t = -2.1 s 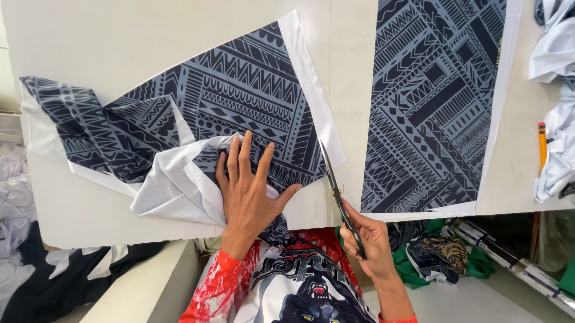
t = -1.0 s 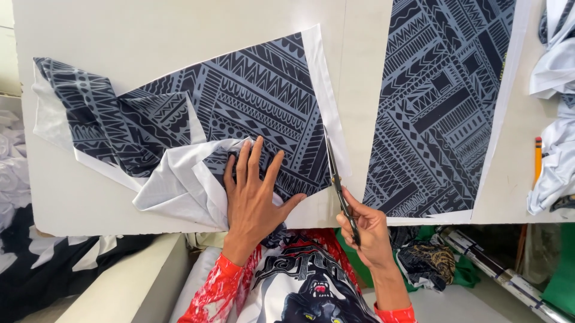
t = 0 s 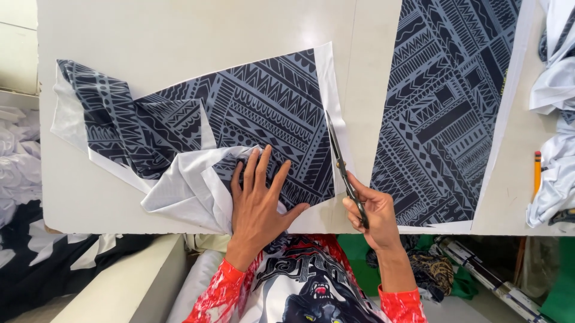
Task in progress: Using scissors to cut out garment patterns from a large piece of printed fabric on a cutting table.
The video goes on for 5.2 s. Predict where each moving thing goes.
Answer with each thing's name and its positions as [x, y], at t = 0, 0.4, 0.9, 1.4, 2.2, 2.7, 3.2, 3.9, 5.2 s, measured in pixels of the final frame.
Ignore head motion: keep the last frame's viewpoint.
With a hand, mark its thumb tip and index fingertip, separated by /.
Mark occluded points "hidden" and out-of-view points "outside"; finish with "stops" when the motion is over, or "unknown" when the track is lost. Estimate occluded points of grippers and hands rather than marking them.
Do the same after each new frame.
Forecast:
black tailor's scissors: [343, 170] [340, 162] [338, 148] [336, 134] [333, 106] [334, 112] [429, 212] [441, 269] [454, 276]
navy patterned fabric panel with white backing: [218, 135] [218, 135] [218, 135] [218, 135] [218, 135] [192, 112] [196, 93] [202, 67] [202, 67]
left hand: [308, 205]/[288, 162] [308, 205]/[290, 162] [307, 203]/[289, 161] [307, 203]/[289, 161] [307, 203]/[289, 161] [253, 153]/[261, 152] unknown
right hand: [343, 203]/[348, 176] [338, 193]/[344, 167] [335, 180]/[341, 154] [333, 165]/[339, 140] [335, 136]/[338, 114] [328, 143]/[340, 119] [409, 235]/[428, 216] [426, 287]/[440, 274] [455, 306]/[449, 281]

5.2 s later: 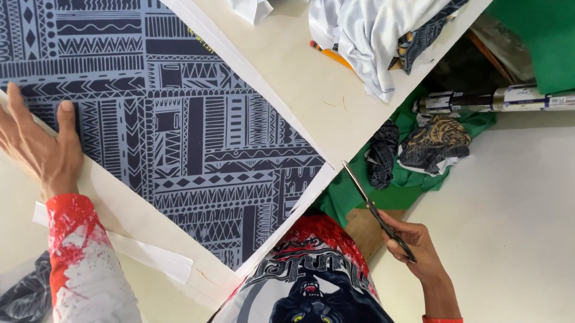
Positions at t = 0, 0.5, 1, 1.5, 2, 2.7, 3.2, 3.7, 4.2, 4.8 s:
black tailor's scissors: [375, 210] [365, 199] [361, 197] [358, 194] [358, 193] [348, 184] [353, 182] [349, 184] [349, 182] [341, 175]
left hand: [64, 98]/[11, 82] [71, 98]/[10, 80] [74, 98]/[10, 83] [74, 98]/[12, 83] [74, 98]/[12, 83] [71, 99]/[11, 84] [72, 103]/[35, 94] [324, 207]/[316, 180] [297, 203]/[316, 180] [296, 203]/[318, 181]
right hand: [386, 245]/[379, 213] [381, 228]/[370, 200] [368, 228]/[368, 194] [365, 227]/[363, 192] [360, 224]/[361, 193] [352, 215]/[353, 183] [361, 218]/[359, 182] [354, 218]/[354, 182] [354, 215]/[354, 182] [344, 207]/[345, 176]

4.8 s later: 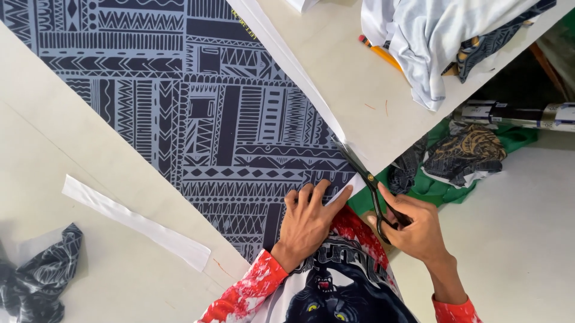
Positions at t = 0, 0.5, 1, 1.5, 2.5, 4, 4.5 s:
black tailor's scissors: [373, 183] [366, 173] [359, 164] [360, 164] [366, 168] [347, 142] [340, 129]
left hand: [321, 206]/[349, 187] [327, 202]/[350, 188] [326, 202]/[350, 187] [326, 202]/[348, 187] [360, 198]/[347, 153] [357, 186]/[353, 159] [351, 188]/[352, 160]
right hand: [372, 217]/[378, 185] [368, 206]/[371, 176] [364, 197]/[364, 167] [363, 198]/[365, 168] [378, 203]/[376, 170] [360, 177]/[357, 148] [353, 161]/[349, 134]

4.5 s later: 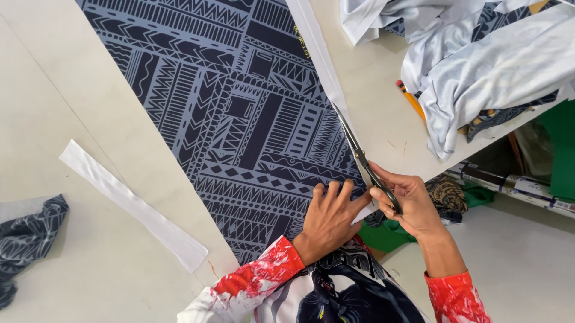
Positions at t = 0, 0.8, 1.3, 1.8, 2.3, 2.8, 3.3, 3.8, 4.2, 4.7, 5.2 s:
black tailor's scissors: [363, 161] [355, 139] [346, 124] [338, 109] [336, 106] [329, 87] [321, 75] [313, 56] [307, 42] [298, 24] [289, 9]
right hand: [370, 193]/[370, 167] [371, 167]/[359, 143] [359, 154]/[352, 129] [354, 135]/[342, 115] [351, 134]/[344, 108] [345, 115]/[335, 94] [335, 100]/[326, 81] [326, 83]/[318, 65] [322, 66]/[330, 65] [313, 46]/[318, 46] [301, 26]/[308, 28]

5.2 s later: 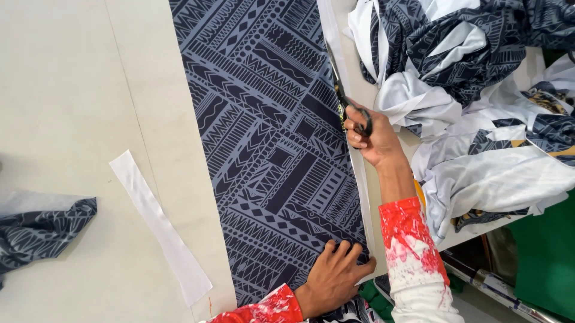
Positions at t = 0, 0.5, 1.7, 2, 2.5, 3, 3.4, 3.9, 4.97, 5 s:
black tailor's scissors: [341, 92] [340, 73] [328, 48] [329, 34] [326, 18] [332, 30] [323, 17] [324, 8] [326, 15] [325, 22]
left hand: [355, 278]/[371, 259] [356, 279]/[371, 258] [359, 276]/[369, 263] [361, 267]/[368, 265] [365, 263]/[369, 263] [366, 263]/[366, 262] [363, 263]/[366, 262] [363, 265]/[369, 260] [364, 264]/[371, 254] [356, 262]/[362, 253]
right hand: [349, 106]/[351, 109] [346, 86]/[353, 96] [334, 61]/[346, 67] [339, 44]/[339, 47] [336, 26]/[332, 30] [341, 38]/[337, 40] [329, 26]/[329, 27] [332, 13]/[330, 19] [327, 31]/[333, 33] [327, 39]/[332, 34]

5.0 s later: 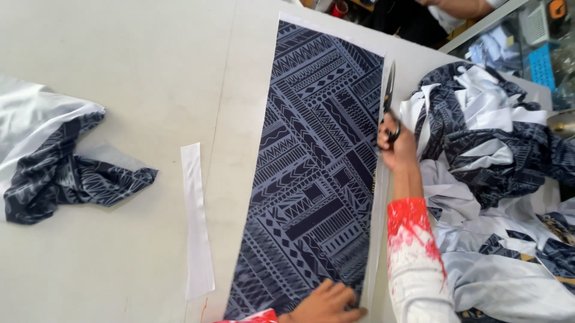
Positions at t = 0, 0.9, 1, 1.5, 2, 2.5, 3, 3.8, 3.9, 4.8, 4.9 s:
black tailor's scissors: [388, 103] [357, 275] [349, 308] outside outside outside outside outside outside [317, 318] [319, 317]
long navy patterned fabric panel: [314, 172] [200, 273] [201, 266] [264, 318] stops
left hand: [356, 316]/[365, 309] [162, 264]/[166, 253] [218, 260]/[223, 237] [271, 296]/[267, 250] [271, 297]/[267, 249] [272, 298]/[268, 250] [271, 300]/[267, 251] [271, 304]/[266, 252] [271, 305]/[267, 253] [272, 317]/[269, 262] [272, 318]/[268, 263]
right hand: [386, 116]/[390, 113] [356, 302]/[363, 277] outside/[356, 308] outside outside outside outside outside outside outside outside

